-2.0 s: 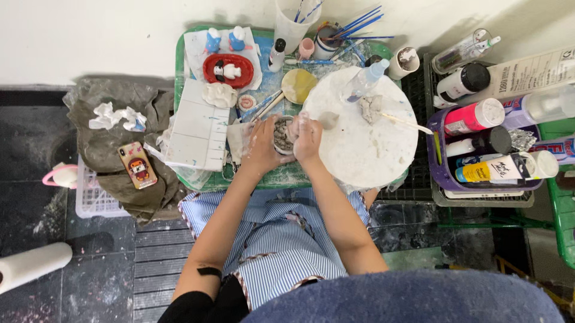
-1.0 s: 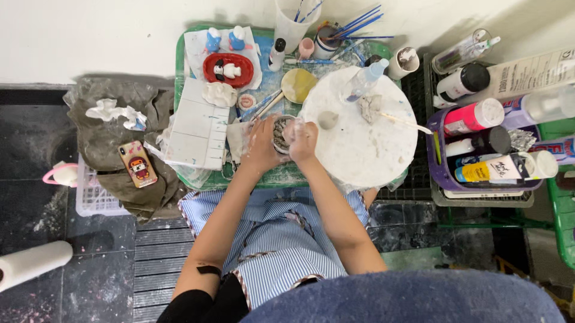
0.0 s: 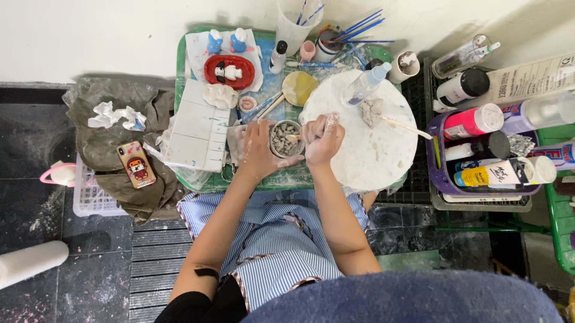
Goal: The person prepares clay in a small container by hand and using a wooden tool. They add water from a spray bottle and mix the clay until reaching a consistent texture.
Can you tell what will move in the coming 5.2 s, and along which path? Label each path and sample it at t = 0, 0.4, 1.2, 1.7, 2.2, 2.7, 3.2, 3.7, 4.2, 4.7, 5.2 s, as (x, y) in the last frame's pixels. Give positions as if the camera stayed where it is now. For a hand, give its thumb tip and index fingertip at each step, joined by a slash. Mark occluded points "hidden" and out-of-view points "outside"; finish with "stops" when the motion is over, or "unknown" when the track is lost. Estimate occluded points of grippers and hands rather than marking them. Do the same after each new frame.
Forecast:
right hand: (335, 121)/(322, 141) (304, 112)/(293, 128) (315, 112)/(307, 135) (307, 111)/(303, 130) (295, 117)/(293, 136) (302, 119)/(298, 139) (300, 113)/(296, 135) (301, 111)/(295, 126) (311, 106)/(304, 122) (306, 106)/(300, 125) (301, 115)/(298, 136)

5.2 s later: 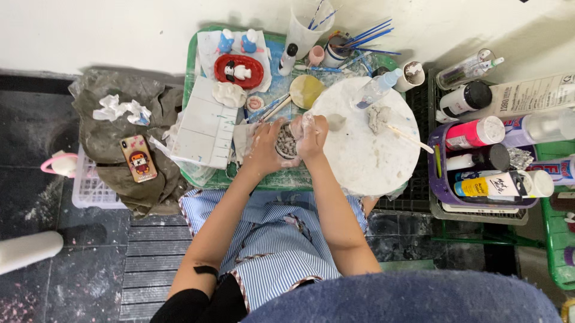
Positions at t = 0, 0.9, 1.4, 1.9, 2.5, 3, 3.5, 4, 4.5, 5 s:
right hand: (308, 117)/(304, 138) (320, 121)/(311, 135) (315, 123)/(308, 142) (320, 128)/(307, 145) (311, 115)/(300, 135) (323, 120)/(310, 137) (305, 122)/(298, 139) (301, 117)/(296, 137) (306, 114)/(299, 133) (322, 115)/(310, 135)

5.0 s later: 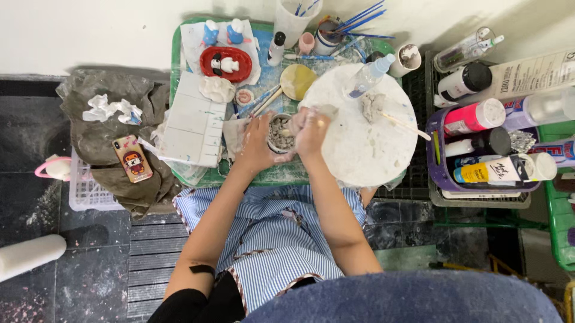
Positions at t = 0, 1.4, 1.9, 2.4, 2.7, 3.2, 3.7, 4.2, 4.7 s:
wooden mixing tool: (302, 127) (304, 126) (302, 130) (296, 121) (297, 120) (297, 123) (299, 126) (303, 128) (303, 143)
right hand: (315, 107)/(304, 128) (319, 105)/(307, 127) (312, 110)/(303, 130) (302, 100)/(294, 121) (304, 99)/(294, 120) (301, 105)/(292, 124) (301, 106)/(293, 128) (305, 114)/(297, 118) (315, 116)/(339, 89)

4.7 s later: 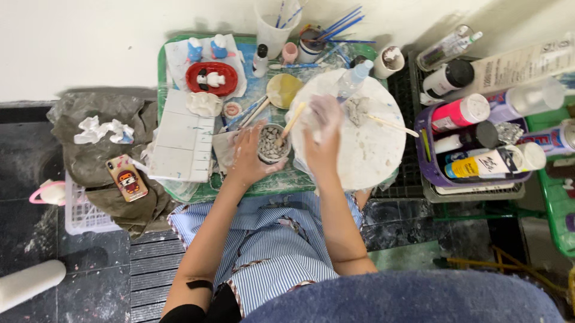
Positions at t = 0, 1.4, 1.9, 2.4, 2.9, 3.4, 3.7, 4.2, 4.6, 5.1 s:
small round container of grey clay: (273, 144) (274, 174) (274, 173) (272, 174) (272, 173) (272, 173) (272, 173) (272, 173) (272, 163) (272, 163)
wooden mixing tool: (291, 123) (291, 123) (291, 123) (291, 123) (291, 123) (291, 123) (291, 123) (291, 123) (293, 152) (290, 154)
clear spray bottle with blue top: (353, 82) (302, 182) (298, 182) (298, 183) (298, 183) (366, 162) (361, 151) stops
left hand: (285, 163)/(264, 121) (285, 198)/(268, 153) (284, 198)/(268, 154) (285, 197)/(267, 153) (283, 198)/(266, 153) (284, 199)/(266, 153) (284, 198)/(266, 153) (280, 199)/(266, 152) (283, 183)/(263, 143) (283, 182)/(261, 142)
right hand: (303, 123)/(326, 97) (298, 195)/(286, 166) (299, 189)/(280, 171) (299, 189)/(282, 170) (296, 192)/(283, 168) (353, 155)/(380, 144) (348, 149)/(400, 145) (297, 153)/(319, 135) (315, 142)/(305, 159) (305, 142)/(297, 158)

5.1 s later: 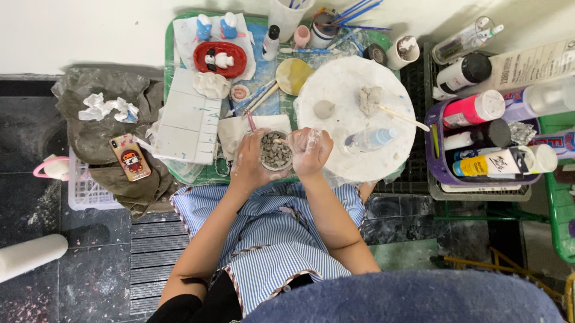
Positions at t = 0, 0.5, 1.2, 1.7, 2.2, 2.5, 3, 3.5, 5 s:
wooden mixing tool: (294, 143) (291, 143) (287, 147) (287, 148) (289, 147) (285, 143) (285, 146) (290, 153) (277, 149)
left hand: (286, 171)/(265, 129) (288, 173)/(265, 130) (287, 173)/(264, 131) (287, 173)/(264, 130) (287, 172)/(266, 128) (287, 169)/(266, 128) (287, 169)/(264, 128) (286, 168)/(268, 131) (283, 159)/(264, 125)
right hand: (309, 131)/(301, 147) (304, 135)/(297, 148) (296, 141)/(292, 153) (293, 140)/(292, 152) (293, 137)/(289, 152) (280, 131)/(281, 147) (284, 130)/(284, 146) (290, 146)/(286, 160) (270, 141)/(274, 157)

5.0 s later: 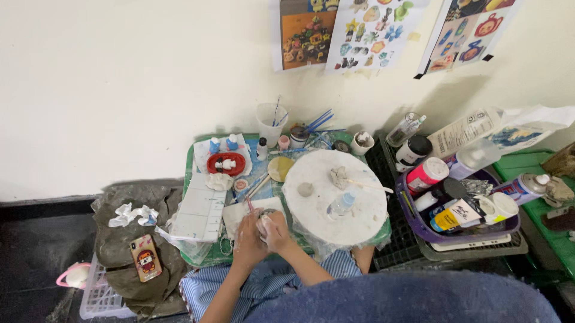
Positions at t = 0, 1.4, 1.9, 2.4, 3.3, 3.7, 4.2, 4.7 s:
wooden mixing tool: (271, 224) (287, 222) (281, 216) (280, 208) stops
clear spray bottle with blue top: (341, 205) (341, 205) (341, 205) (341, 205) (289, 242) (291, 246) (291, 244) (296, 251)
left hand: (278, 235)/(260, 207) (280, 242)/(260, 209) (281, 246)/(260, 211) (284, 247)/(260, 216) (282, 254)/(261, 219) (283, 256)/(261, 219) (281, 253)/(255, 225) (315, 289)/(319, 264)
right hand: (265, 219)/(270, 234) (284, 211)/(284, 223) (281, 201)/(277, 216) (333, 217)/(369, 198) (290, 254)/(278, 228) (290, 257)/(279, 230) (290, 253)/(284, 224) (291, 247)/(285, 219)

